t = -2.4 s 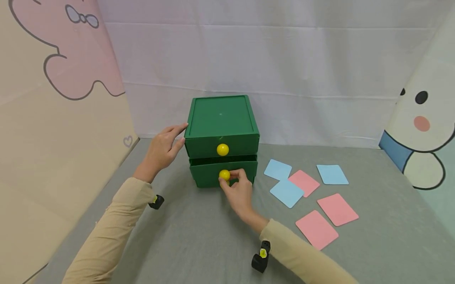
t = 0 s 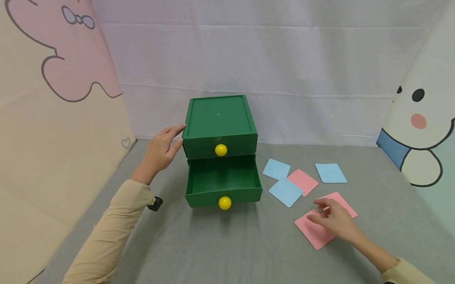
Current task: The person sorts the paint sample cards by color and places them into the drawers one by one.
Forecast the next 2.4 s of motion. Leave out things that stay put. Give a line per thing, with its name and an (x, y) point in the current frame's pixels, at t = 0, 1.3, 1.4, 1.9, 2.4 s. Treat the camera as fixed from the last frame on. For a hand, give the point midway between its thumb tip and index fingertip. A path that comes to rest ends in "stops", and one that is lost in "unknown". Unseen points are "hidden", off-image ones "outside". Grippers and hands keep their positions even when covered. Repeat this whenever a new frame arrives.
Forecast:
pink paint sample card: (316, 230) (312, 224) (311, 220) (302, 182) (264, 157)
right hand: (308, 212) (323, 215) (321, 209) (312, 172) (277, 147)

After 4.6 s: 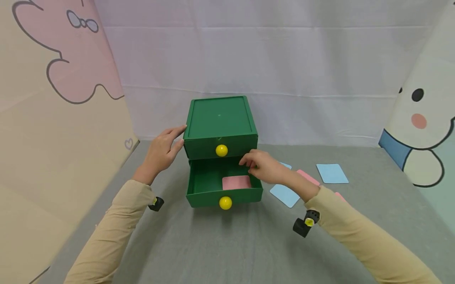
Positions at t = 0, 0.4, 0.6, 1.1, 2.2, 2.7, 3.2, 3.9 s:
pink paint sample card: (341, 198) (341, 198) (341, 198) (341, 198) (332, 204) (300, 172) (255, 165) (227, 172)
right hand: (244, 168) (266, 160) (286, 160) (331, 191) (332, 189) (304, 158) (262, 150) (238, 160)

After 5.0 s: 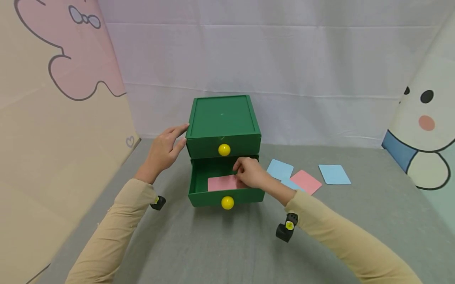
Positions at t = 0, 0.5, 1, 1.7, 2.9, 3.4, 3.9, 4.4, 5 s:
pink paint sample card: (306, 182) (306, 182) (306, 182) (304, 183) (312, 161) (271, 153) (231, 170) (216, 179) (211, 182)
right hand: (235, 173) (252, 160) (301, 166) (309, 184) (322, 154) (283, 145) (239, 159) (225, 171) (220, 175)

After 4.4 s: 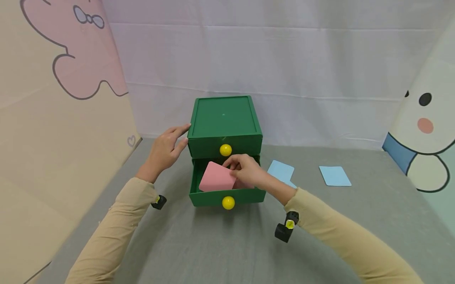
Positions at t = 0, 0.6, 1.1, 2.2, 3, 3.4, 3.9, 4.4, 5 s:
green middle drawer with yellow knob: (227, 193) (227, 193) (227, 193) (227, 193) (226, 188) (226, 178) (226, 168) stops
pink paint sample card: (242, 185) (242, 185) (242, 185) (242, 185) (242, 185) (241, 168) hidden hidden hidden
pink paint sample card: (218, 178) (213, 182) (214, 182) (214, 182) (214, 182) (215, 169) hidden hidden hidden
right hand: (226, 171) (221, 175) (227, 172) (230, 205) (225, 198) (226, 186) (226, 172) (227, 171) (226, 181)

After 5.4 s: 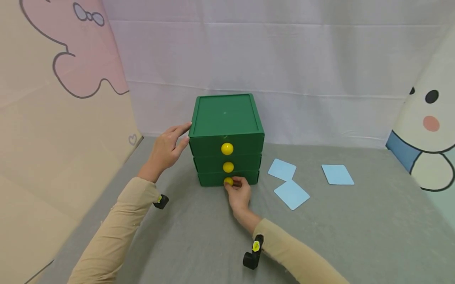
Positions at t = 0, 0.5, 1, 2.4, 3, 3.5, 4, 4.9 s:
green bottom drawer with yellow knob: (228, 179) (230, 189) (230, 203) (231, 208) stops
light blue paint sample card: (292, 195) (292, 195) (292, 195) (292, 195) (290, 194) (289, 198) (290, 188) (249, 185)
right hand: (227, 181) (228, 194) (229, 210) (270, 187) (290, 191) (296, 192) (297, 177) (255, 174)

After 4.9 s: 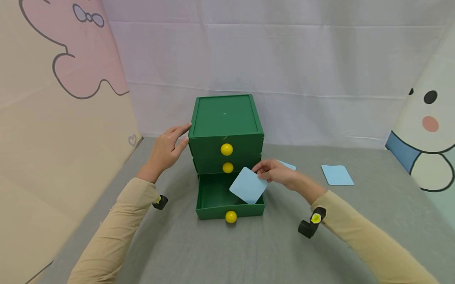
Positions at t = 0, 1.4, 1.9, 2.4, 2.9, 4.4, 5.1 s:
light blue paint sample card: (249, 185) (245, 199) stops
light blue paint sample card: (338, 175) (338, 175) (338, 175) (338, 175) (336, 175) (268, 186) (234, 190)
right hand: (255, 175) (258, 178) (311, 167) (344, 175) (347, 181) (280, 177) (244, 182)

